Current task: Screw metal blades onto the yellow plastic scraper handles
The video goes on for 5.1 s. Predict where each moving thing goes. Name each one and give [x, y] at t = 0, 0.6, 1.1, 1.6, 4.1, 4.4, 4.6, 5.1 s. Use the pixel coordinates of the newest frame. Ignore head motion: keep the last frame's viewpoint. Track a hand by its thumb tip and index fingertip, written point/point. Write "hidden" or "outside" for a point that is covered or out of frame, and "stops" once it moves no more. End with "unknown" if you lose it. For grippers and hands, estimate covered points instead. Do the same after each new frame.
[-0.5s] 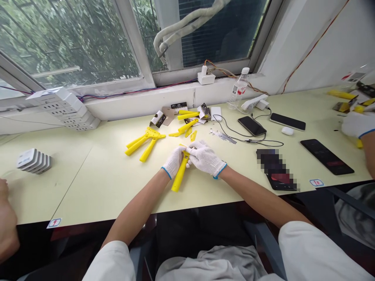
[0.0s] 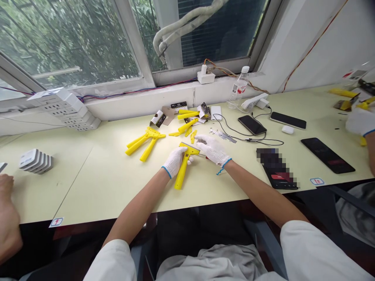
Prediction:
left hand: [188, 149]/[190, 148] [194, 154]/[194, 154] [195, 153]/[193, 155] [196, 153]/[194, 154] [198, 154]/[198, 154] [196, 160]/[197, 158] [197, 162]/[198, 160] [198, 164]/[200, 160]
right hand: [195, 145]/[193, 141] [196, 151]/[196, 153] stops

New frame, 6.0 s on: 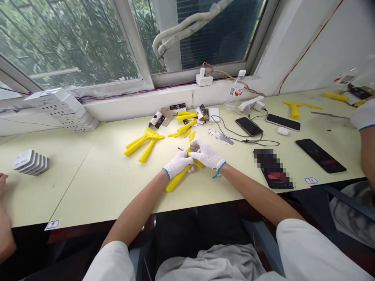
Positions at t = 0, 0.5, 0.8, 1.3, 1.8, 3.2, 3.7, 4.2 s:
yellow plastic scraper with metal blade: [183, 170] [184, 170] [184, 170] [185, 170] [183, 170] [179, 160] [177, 151] [182, 154]
left hand: [197, 164]/[198, 159] [198, 163]/[197, 159] [198, 163]/[197, 161] [197, 163]/[197, 160] [196, 164]/[197, 162] [185, 156]/[193, 149] [185, 147]/[184, 145] [189, 149]/[189, 147]
right hand: [191, 155]/[191, 149] [193, 153]/[191, 152] [193, 153]/[192, 155] [192, 154]/[193, 153] [192, 155]/[191, 154] [215, 127]/[217, 125] [214, 132]/[216, 129] [208, 132]/[212, 127]

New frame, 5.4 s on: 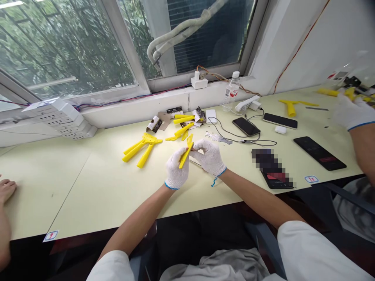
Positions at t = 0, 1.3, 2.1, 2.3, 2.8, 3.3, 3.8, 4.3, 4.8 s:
yellow plastic scraper with metal blade: [185, 157] [184, 158] [182, 155] [176, 159] [171, 159] [180, 166] stops
red-handled screwdriver: [202, 166] [202, 166] [202, 166] [202, 166] [203, 157] [218, 132] [214, 137] [212, 137] [204, 133]
left hand: [187, 155]/[187, 148] [186, 156]/[187, 150] [188, 154]/[189, 154] [184, 150]/[182, 146] [174, 148]/[170, 144] [187, 155]/[185, 152] [189, 156]/[186, 154] stops
right hand: [189, 150]/[194, 151] [190, 152]/[194, 151] [187, 151]/[195, 149] [195, 141]/[197, 148] [210, 160]/[212, 160] [228, 124]/[229, 122] [226, 129]/[229, 124] [223, 129]/[227, 125] [210, 126]/[211, 119]

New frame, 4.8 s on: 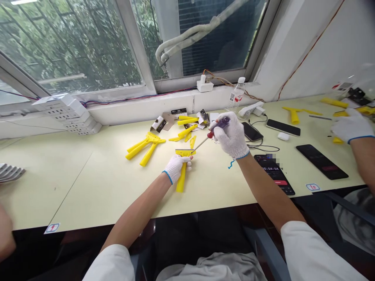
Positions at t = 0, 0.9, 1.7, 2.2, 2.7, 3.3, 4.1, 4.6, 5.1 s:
red-handled screwdriver: [210, 135] [193, 131] [199, 136] [201, 134] [199, 133] [199, 135] stops
right hand: [215, 129]/[216, 122] [195, 124]/[191, 123] [196, 130]/[203, 136] [202, 134]/[202, 132] [193, 128]/[202, 124] [200, 132]/[204, 135] [199, 123]/[202, 128] [198, 128]/[201, 125] unknown

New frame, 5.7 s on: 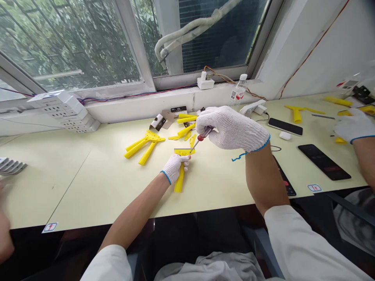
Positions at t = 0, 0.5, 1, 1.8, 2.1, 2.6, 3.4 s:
right hand: [200, 130]/[202, 137] [199, 127]/[201, 122] unknown

